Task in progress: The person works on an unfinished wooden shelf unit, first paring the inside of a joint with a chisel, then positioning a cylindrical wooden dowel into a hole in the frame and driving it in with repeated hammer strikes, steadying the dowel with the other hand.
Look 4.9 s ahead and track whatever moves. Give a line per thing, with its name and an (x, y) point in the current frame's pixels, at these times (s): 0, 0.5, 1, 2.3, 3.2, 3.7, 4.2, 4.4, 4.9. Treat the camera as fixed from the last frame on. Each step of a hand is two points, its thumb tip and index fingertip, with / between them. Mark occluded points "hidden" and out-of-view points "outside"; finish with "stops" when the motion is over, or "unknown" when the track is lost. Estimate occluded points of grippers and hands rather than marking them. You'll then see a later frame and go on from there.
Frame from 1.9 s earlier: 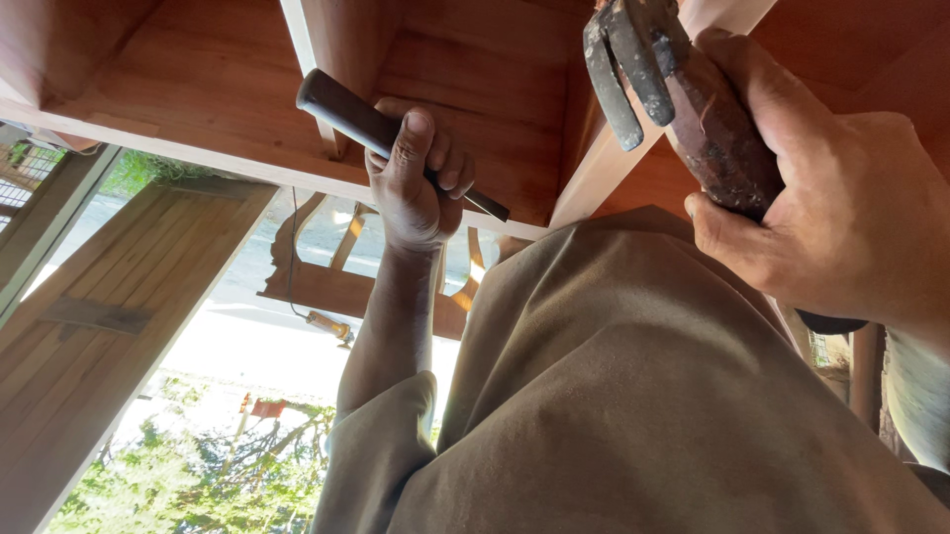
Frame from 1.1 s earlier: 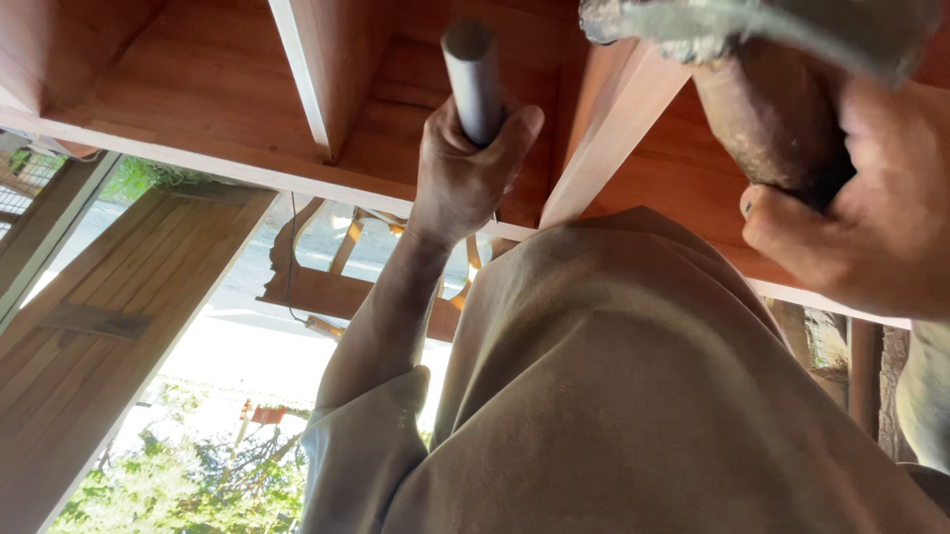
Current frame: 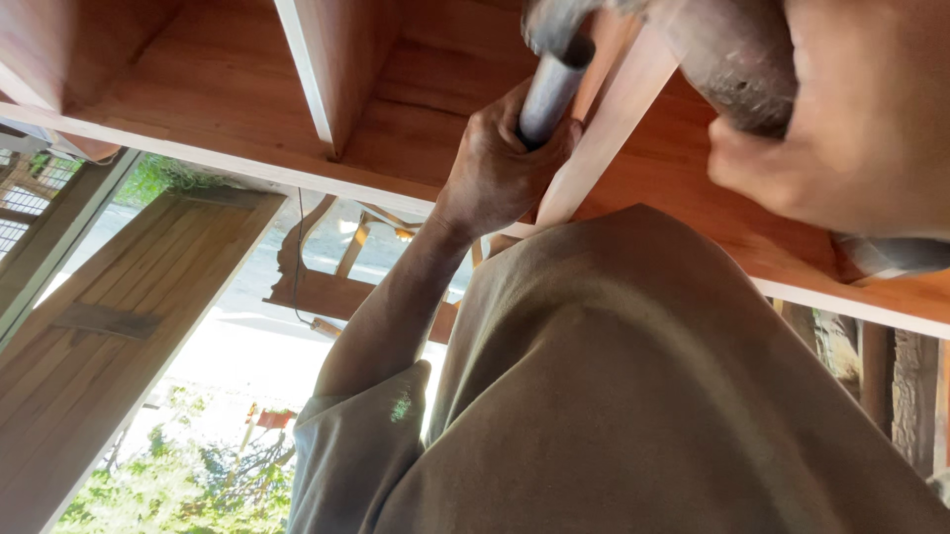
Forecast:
chisel with cylindrical metal handle: (543, 113) (508, 113) (467, 131) (532, 90) (457, 149) (479, 136) (490, 114) (499, 99) (531, 90)
claw hammer with wooden handle: (742, 71) (825, 48) (788, 98) (816, 28) (733, 72) (724, 94) (724, 80) (725, 74) (725, 59)
left hand: (576, 124)/(565, 116) (550, 124)/(534, 131) (519, 135)/(502, 151) (561, 114)/(543, 117) (516, 153)/(505, 162) (527, 135)/(514, 153) (535, 122)/(517, 139) (544, 113)/(519, 134) (561, 105)/(542, 117)
right hand: (736, 126)/(764, 79) (753, 133)/(785, 44) (759, 150)/(783, 37) (745, 89)/(785, 82) (721, 121)/(737, 5) (725, 146)/(762, 74) unknown

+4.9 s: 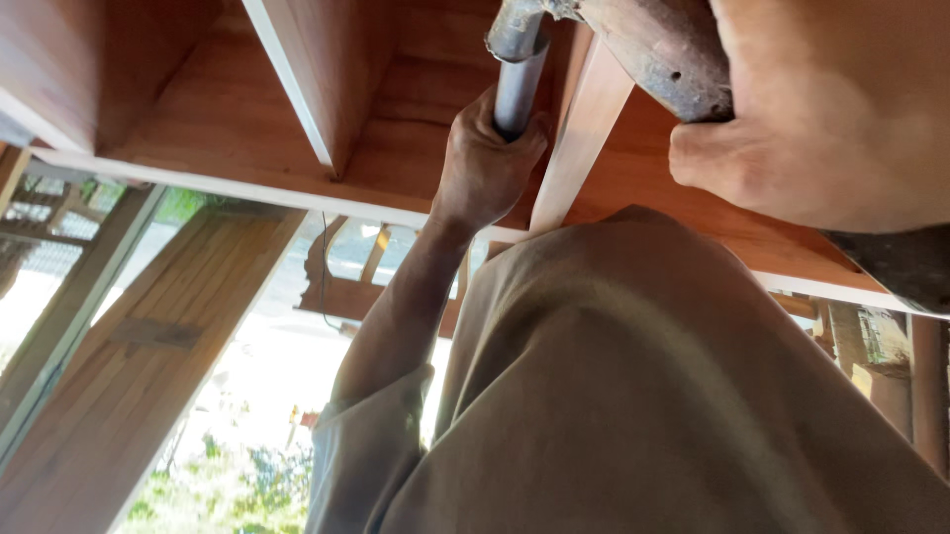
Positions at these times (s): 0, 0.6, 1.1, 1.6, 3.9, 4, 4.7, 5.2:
chisel with cylindrical metal handle: (514, 104) (499, 108) (514, 111) (331, 211) (100, 57) (193, 48) (377, 80) (378, 90)
claw hammer with wooden handle: (683, 71) (732, 50) (725, 88) (800, 268) (601, 220) (606, 209) (577, 155) (535, 124)
left hand: (543, 115)/(526, 129) (535, 111)/(515, 123) (546, 124)/(527, 142) (387, 210)/(374, 218) (118, 23)/(163, 35) (225, 58)/(215, 39) (408, 75)/(398, 54) (403, 92)/(404, 85)
right hand: (673, 110)/(680, 30) (703, 98)/(724, 44) (680, 143)/(711, 91) (724, 358)/(762, 230) (559, 252)/(601, 189) (574, 243)/(601, 185) (557, 181)/(577, 119) (520, 149)/(519, 69)

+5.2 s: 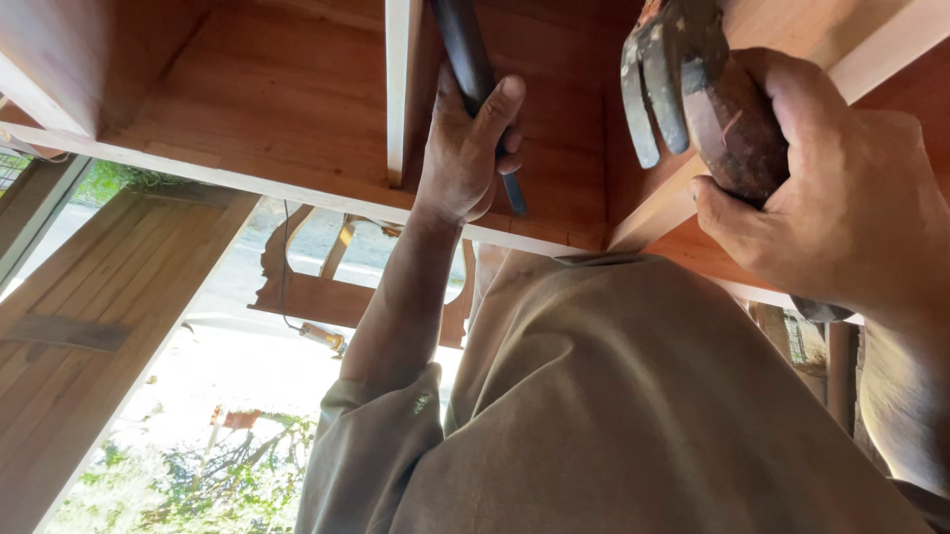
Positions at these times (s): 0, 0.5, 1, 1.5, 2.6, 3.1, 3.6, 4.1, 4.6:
chisel with cylindrical metal handle: (473, 74) (495, 88) (496, 96) (501, 94) (548, 104) (543, 101) (577, 86) (571, 94) (506, 90)
claw hammer with wooden handle: (739, 141) (742, 140) (745, 148) (748, 148) (722, 58) (687, 75) (849, 192) (729, 79) (800, 88)
left hand: (518, 80)/(497, 72) (540, 100)/(516, 92) (541, 102)/(519, 93) (546, 104)/(522, 99) (585, 128)/(560, 107) (577, 124)/(556, 116) (607, 111)/(578, 109) (601, 115)/(574, 102) (559, 102)/(539, 94)
right hand: (701, 168)/(738, 70) (697, 171)/(734, 74) (695, 173)/(726, 86) (696, 177)/(732, 96) (694, 98)/(722, 66) (678, 129)/(673, 67) (706, 81)/(743, 96) (672, 128)/(681, 52) (731, 132)/(750, 64)

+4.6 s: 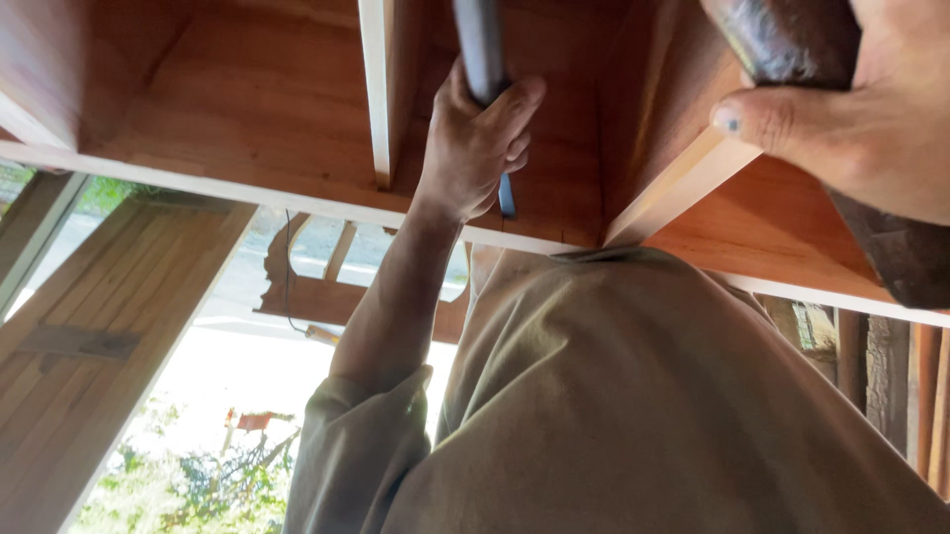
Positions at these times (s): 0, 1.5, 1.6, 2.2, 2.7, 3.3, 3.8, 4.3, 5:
chisel with cylindrical metal handle: (485, 74) (521, 91) (537, 92) (553, 88) (571, 89) (571, 91) (573, 99) (564, 94) (578, 93)
claw hammer with wooden handle: (802, 52) (777, 72) (776, 72) (786, 89) (812, 69) (796, 70) (777, 103) (808, 111) (818, 68)
left hand: (543, 85)/(522, 78) (563, 96)/(543, 94) (572, 98)/(553, 94) (594, 105)/(574, 89) (605, 113)/(584, 84) (608, 116)/(586, 91) (611, 114)/(593, 93) (606, 108)/(588, 76) (614, 113)/(593, 89)

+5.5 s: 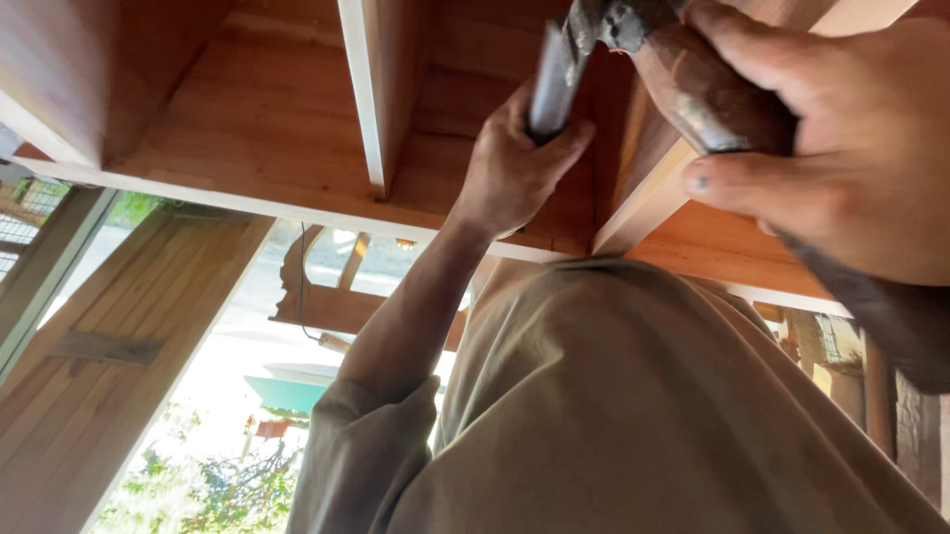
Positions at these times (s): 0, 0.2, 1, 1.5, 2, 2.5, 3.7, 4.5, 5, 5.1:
chisel with cylindrical metal handle: (548, 107) (543, 101) (569, 112) (513, 102) (574, 111) (572, 119) (570, 127) (583, 109) (569, 109) (566, 111)
claw hammer with wooden handle: (735, 116) (797, 96) (779, 95) (779, 110) (804, 95) (787, 122) (776, 143) (810, 115) (826, 125) (807, 134)
left hand: (585, 112)/(562, 92) (582, 117)/(564, 117) (603, 135)/(586, 113) (572, 122)/(552, 115) (608, 132)/(593, 114) (609, 138)/(594, 118) (610, 138)/(600, 116) (620, 128)/(604, 110) (612, 126)/(594, 126) (609, 126)/(593, 123)
right hand: (689, 178)/(676, 42) (720, 150)/(725, 32) (693, 145)/(701, 54) (711, 162)/(703, 3) (694, 158)/(701, 39) (663, 161)/outside (688, 174)/(695, 16) (744, 168)/(736, 21) (757, 173)/(754, 35) (751, 181)/(748, 35)

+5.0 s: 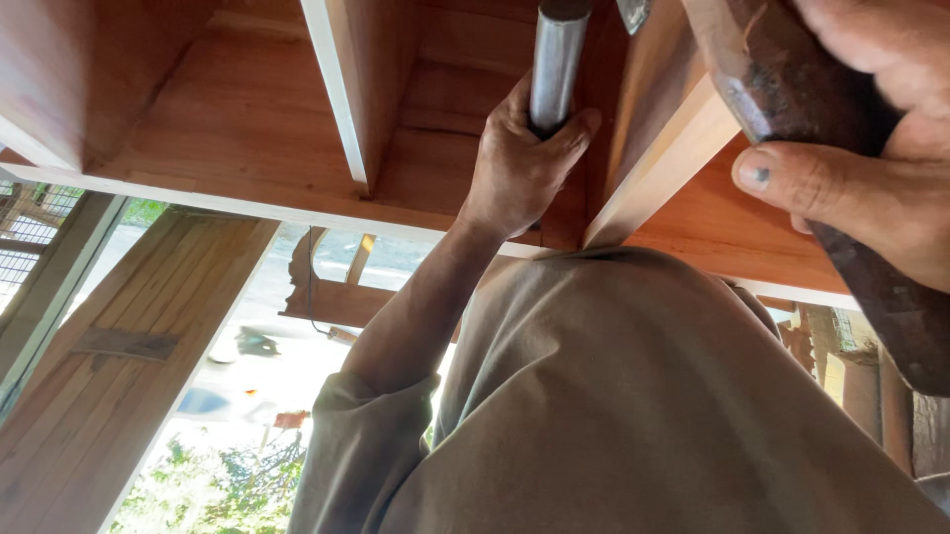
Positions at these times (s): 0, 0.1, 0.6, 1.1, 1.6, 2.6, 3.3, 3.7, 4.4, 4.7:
chisel with cylindrical metal handle: (549, 98) (547, 100) (535, 101) (554, 104) (569, 107) (574, 109) (568, 122) (582, 126) (605, 129) (570, 102)
claw hammer with wooden handle: (805, 107) (786, 118) (765, 122) (766, 113) (806, 72) (812, 104) (746, 126) (801, 92) (808, 103) (806, 100)
left hand: (594, 114)/(576, 115) (591, 114)/(574, 112) (581, 115)/(563, 112) (593, 119)/(580, 97) (601, 131)/(587, 112) (610, 127)/(603, 89) (599, 134)/(586, 106) (600, 136)/(583, 114) (622, 147)/(609, 124) (607, 124)/(601, 85)
right hand: (733, 161)/(728, 13) (728, 169)/(721, 13) (702, 171)/outside (704, 162)/outside (693, 158)/outside (745, 161)/outside (713, 167)/(710, 0) (728, 155)/outside (730, 157)/outside (735, 154)/outside

